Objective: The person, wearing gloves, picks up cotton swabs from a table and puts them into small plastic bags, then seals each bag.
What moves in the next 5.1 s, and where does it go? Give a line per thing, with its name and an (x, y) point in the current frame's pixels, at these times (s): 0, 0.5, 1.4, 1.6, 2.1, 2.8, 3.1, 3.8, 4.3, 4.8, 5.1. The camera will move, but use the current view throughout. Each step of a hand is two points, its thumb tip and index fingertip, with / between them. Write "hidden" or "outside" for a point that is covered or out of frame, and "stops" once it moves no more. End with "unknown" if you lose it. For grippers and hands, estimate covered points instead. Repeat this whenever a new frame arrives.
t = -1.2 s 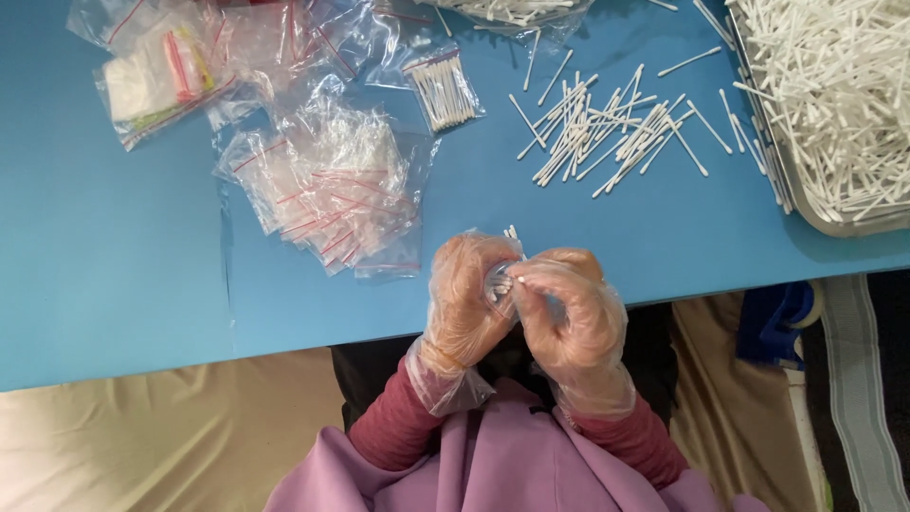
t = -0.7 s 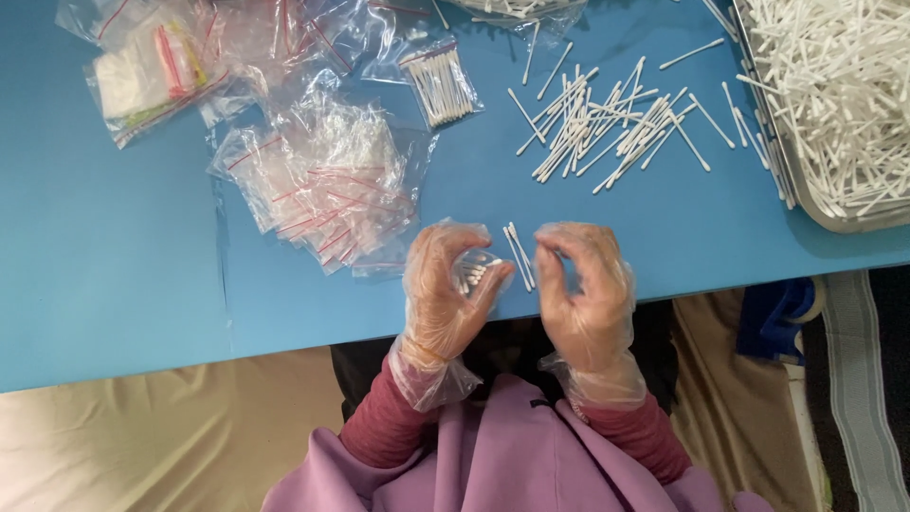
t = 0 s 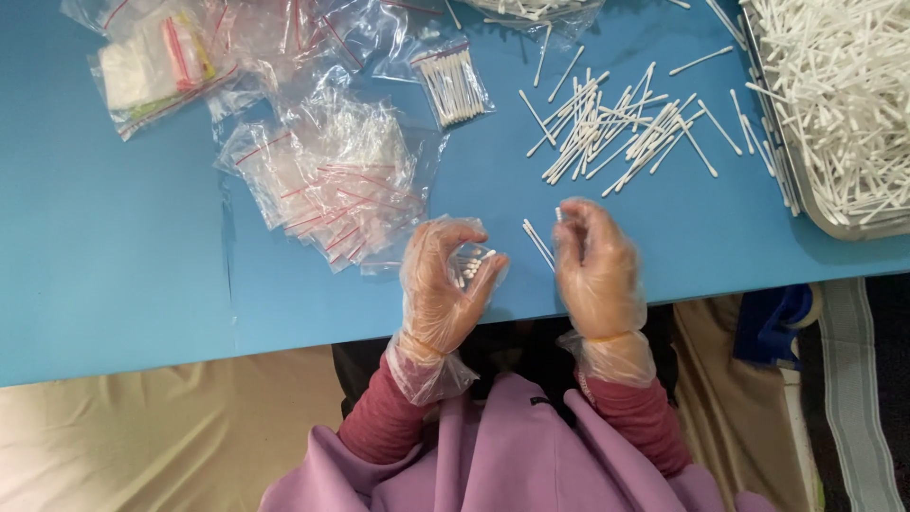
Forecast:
small clear zip bag of cotton swabs: (473, 266) (517, 286) (492, 273) (491, 271) (502, 271) (532, 278) (520, 279) (500, 277) (510, 276) stops
white cotton swab: (560, 218) (548, 284) hidden hidden hidden hidden hidden hidden hidden hidden hidden
white cotton swab: (539, 247) (539, 247) (537, 244) (549, 227) (558, 222) (588, 282) (535, 280) hidden hidden hidden hidden
white cotton swab: (542, 243) (542, 243) (542, 243) (542, 243) (542, 243) (542, 243) (542, 243) (550, 236) (576, 280) hidden hidden
left hand: (508, 252)/(480, 237) (560, 282)/(533, 254) (534, 268)/(502, 242) (533, 264)/(502, 239) (544, 266)/(513, 241) (574, 274)/(547, 247) (558, 273)/(542, 251) (544, 279)/(513, 247) (557, 274)/(524, 244) (554, 273)/(530, 245) (541, 295)/(549, 252)
right hand: (562, 230)/(561, 212) (557, 290)/(581, 293) (544, 247)/(546, 252) (556, 240)/(559, 236) (562, 230)/(562, 220) (586, 275)/(618, 277) (533, 276)/(540, 279) (559, 237)/(561, 241) (598, 277)/(629, 285) (546, 268)/(543, 255) (531, 291)/(522, 247)

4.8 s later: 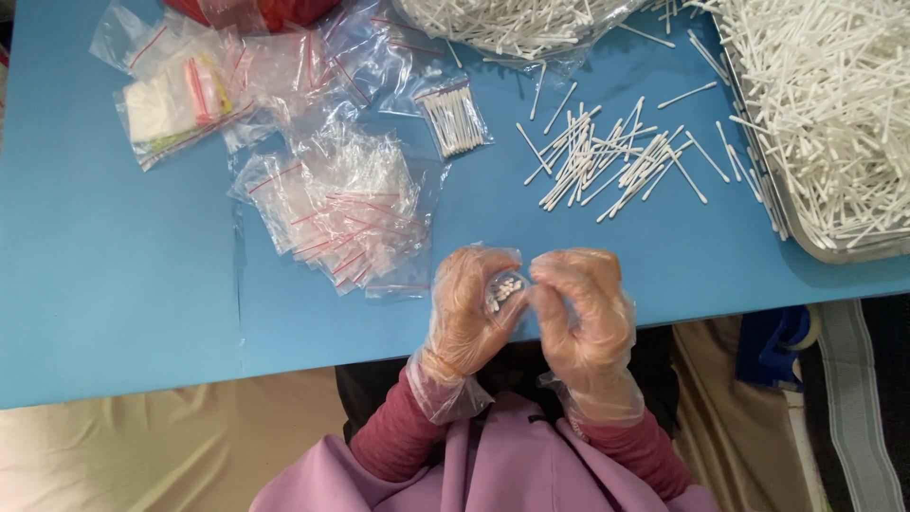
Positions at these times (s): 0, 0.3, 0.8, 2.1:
small clear zip bag of cotton swabs: (503, 293) (501, 296) (521, 259) (529, 277)
left hand: (540, 291)/(517, 265) (527, 311)/(534, 270) (518, 281)/(503, 278) (516, 290)/(510, 288)
right hand: (531, 285)/(528, 273) (519, 308)/(509, 266) (524, 279)/(536, 274) (498, 306)/(516, 292)

